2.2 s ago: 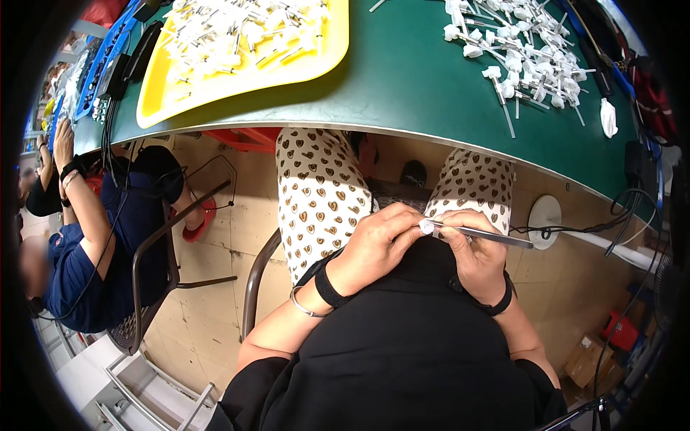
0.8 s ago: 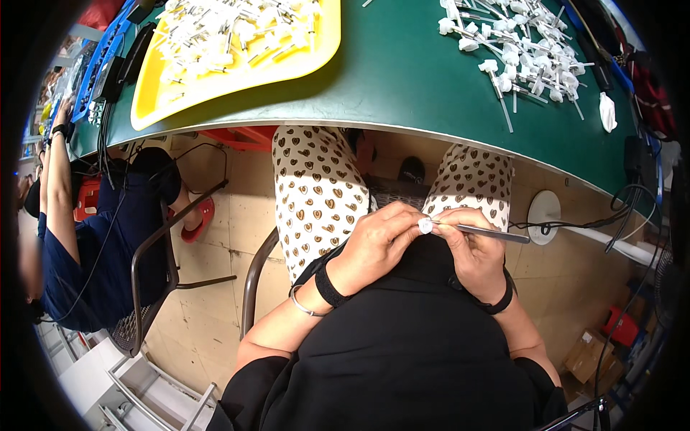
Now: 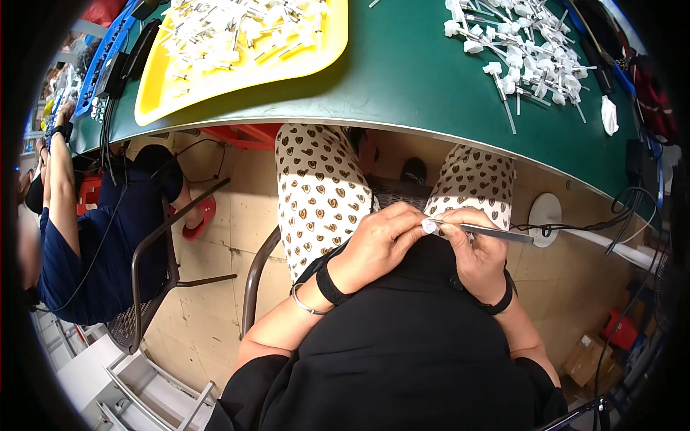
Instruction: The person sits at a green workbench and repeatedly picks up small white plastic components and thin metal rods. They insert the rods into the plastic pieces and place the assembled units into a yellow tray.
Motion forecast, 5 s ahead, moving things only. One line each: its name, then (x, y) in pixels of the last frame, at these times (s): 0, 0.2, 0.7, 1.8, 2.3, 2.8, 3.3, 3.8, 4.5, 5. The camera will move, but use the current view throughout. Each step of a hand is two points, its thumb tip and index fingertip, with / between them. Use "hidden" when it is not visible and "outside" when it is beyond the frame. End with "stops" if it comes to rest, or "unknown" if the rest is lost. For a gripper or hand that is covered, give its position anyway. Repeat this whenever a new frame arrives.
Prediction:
metal tweezers: (483, 231) (483, 230) (483, 229) (493, 231) (495, 238) (491, 219) (494, 215) (497, 217) (508, 223) (491, 225)
white plastic component with thin rod: (452, 27) (452, 27) (452, 27) (452, 27) (452, 27) (452, 27) (452, 44) (451, 62) (443, 217) (421, 209)
left hand: (422, 231)/(426, 221) (422, 231)/(426, 221) (423, 231)/(427, 221) (423, 227)/(430, 218) (217, 2)/outside unknown
right hand: (443, 227)/(446, 219) (443, 226)/(445, 218) (442, 225)/(443, 219) (455, 230)/(461, 216) (457, 233)/(465, 220) (465, 221)/(471, 211) (468, 217)/(473, 208) (470, 216)/(475, 208) (474, 218)/(478, 209) (453, 224)/(456, 207)

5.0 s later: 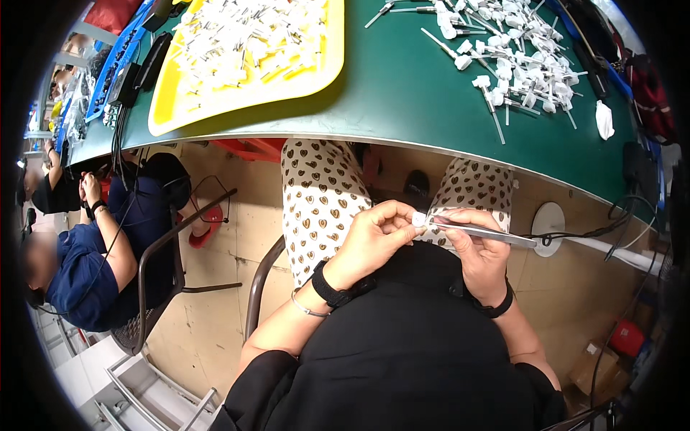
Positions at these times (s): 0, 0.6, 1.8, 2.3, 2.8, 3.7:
metal tweezers: (484, 233) (473, 230) (473, 232) (477, 237) (474, 238) (461, 236)
white plastic component with thin rod: (418, 219) (419, 223) (422, 228) (423, 230) (424, 230) (420, 237)
left hand: (418, 229)/(417, 219) (420, 229)/(418, 223) (419, 232)/(419, 228) stops
right hand: (447, 233)/(450, 216) (435, 226)/(436, 216) (435, 229)/(436, 222) (439, 231)/(440, 224) (434, 234)/(436, 226) (427, 237)/(430, 232)

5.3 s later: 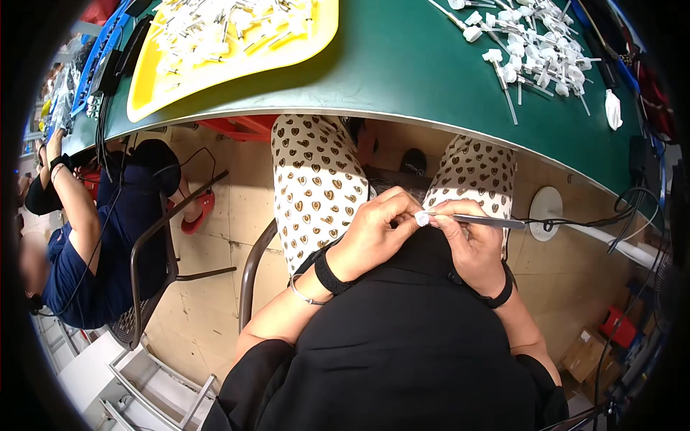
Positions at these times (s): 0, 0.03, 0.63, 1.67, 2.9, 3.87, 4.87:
metal tweezers: (478, 220) (478, 220) (487, 230) (500, 233) (480, 212) (469, 216) (471, 212)
white plastic component with thin rod: (472, 33) (472, 33) (472, 33) (469, 31) (398, 205) (409, 209) hidden
left hand: (419, 222)/(419, 217) (420, 222)/(418, 218) (421, 220)/(418, 214) (448, 43)/(457, 25) (410, 215)/(410, 206) (412, 213)/(412, 206) unknown
right hand: (439, 217)/(438, 212) (439, 217)/(438, 212) (445, 223)/(450, 211) (456, 228)/(465, 215) (440, 210)/(442, 193) (426, 213)/(427, 201) (430, 211)/(429, 206)

